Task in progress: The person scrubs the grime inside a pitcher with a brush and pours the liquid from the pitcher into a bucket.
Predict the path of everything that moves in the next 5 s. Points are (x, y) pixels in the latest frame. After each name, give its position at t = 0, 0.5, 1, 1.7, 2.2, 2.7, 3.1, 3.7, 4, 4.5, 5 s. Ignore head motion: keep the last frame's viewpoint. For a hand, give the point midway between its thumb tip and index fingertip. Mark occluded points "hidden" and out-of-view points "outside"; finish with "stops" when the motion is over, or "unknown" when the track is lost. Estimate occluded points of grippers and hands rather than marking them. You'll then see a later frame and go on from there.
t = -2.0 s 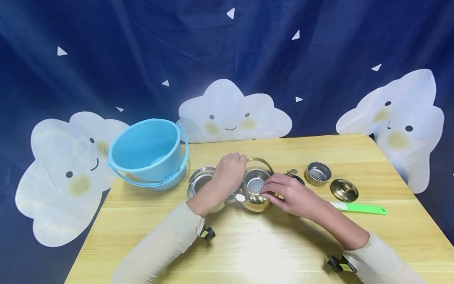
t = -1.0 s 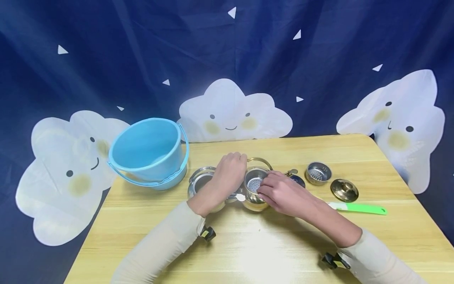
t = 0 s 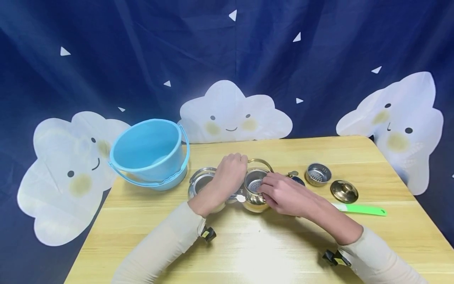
round metal tea strainer: (256, 183) (257, 182) (257, 180) (258, 179) (260, 178) (265, 173) (269, 169) (280, 161) (284, 158) (288, 155) (291, 154)
right hand: (260, 195) (261, 193) (262, 190) (263, 189) (266, 189) (271, 185) (276, 181) (285, 173) (288, 170) (291, 165) (294, 162)

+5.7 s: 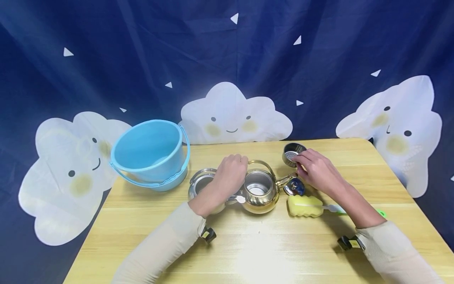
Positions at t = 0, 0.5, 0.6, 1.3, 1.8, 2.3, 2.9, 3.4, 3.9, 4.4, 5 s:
round metal tea strainer: (294, 155) (295, 156) (295, 156) (293, 158) (292, 161) (290, 163) stops
right hand: (296, 163) (296, 164) (296, 164) (294, 165) (293, 169) (293, 171) (293, 172) (293, 173) (292, 173) (291, 172) (298, 175)

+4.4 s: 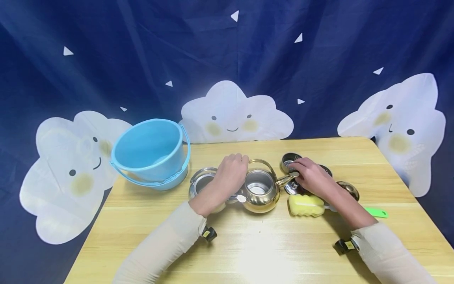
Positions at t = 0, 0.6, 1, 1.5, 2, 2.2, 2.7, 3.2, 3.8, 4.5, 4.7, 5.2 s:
yellow sponge brush with green handle: (333, 208) (333, 208) (333, 208) (333, 208) (333, 208) (333, 208) (333, 208) (339, 207) (340, 207) (340, 205) (341, 204) (346, 197)
right hand: (292, 171) (299, 174) (304, 178) (308, 183) (317, 191) (319, 194) (324, 201) (329, 208) (332, 211) (331, 207) (329, 204) (336, 196)

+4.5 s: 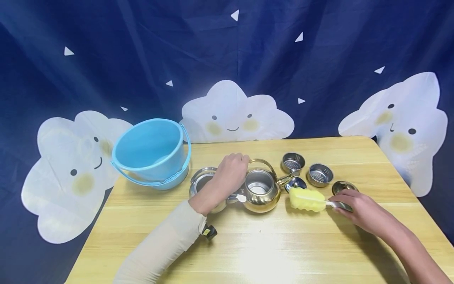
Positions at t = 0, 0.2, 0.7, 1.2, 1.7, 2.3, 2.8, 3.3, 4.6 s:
yellow sponge brush with green handle: (340, 205) (341, 204) (346, 198) (352, 194) (351, 190) (336, 182) (320, 176) (311, 172) (302, 173)
right hand: (332, 207) (329, 204) (337, 196) (340, 193) (337, 188) (325, 180) (304, 176) (299, 170) (288, 183)

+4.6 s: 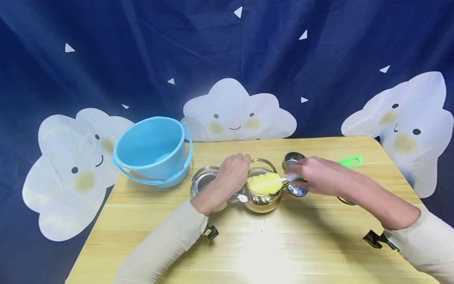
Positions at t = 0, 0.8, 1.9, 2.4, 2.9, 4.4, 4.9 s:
yellow sponge brush with green handle: (305, 174) (307, 181) (294, 167) (299, 161) (302, 168) (306, 174) (308, 174)
right hand: (291, 183) (299, 180) (291, 175) (294, 172) (294, 183) stops

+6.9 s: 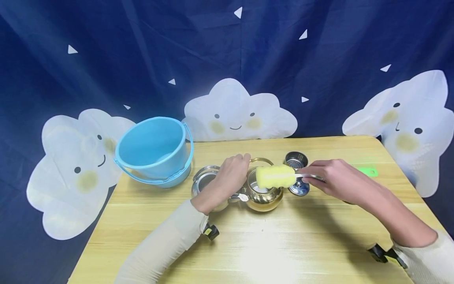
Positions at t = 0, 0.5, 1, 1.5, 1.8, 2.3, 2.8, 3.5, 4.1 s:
yellow sponge brush with green handle: (316, 175) (327, 184) (335, 189) (338, 197) (340, 199) (341, 203) (340, 206) (339, 208) (338, 209)
right hand: (301, 178) (312, 184) (317, 189) (321, 197) (322, 198) (326, 202) (326, 207) (325, 211) (324, 213)

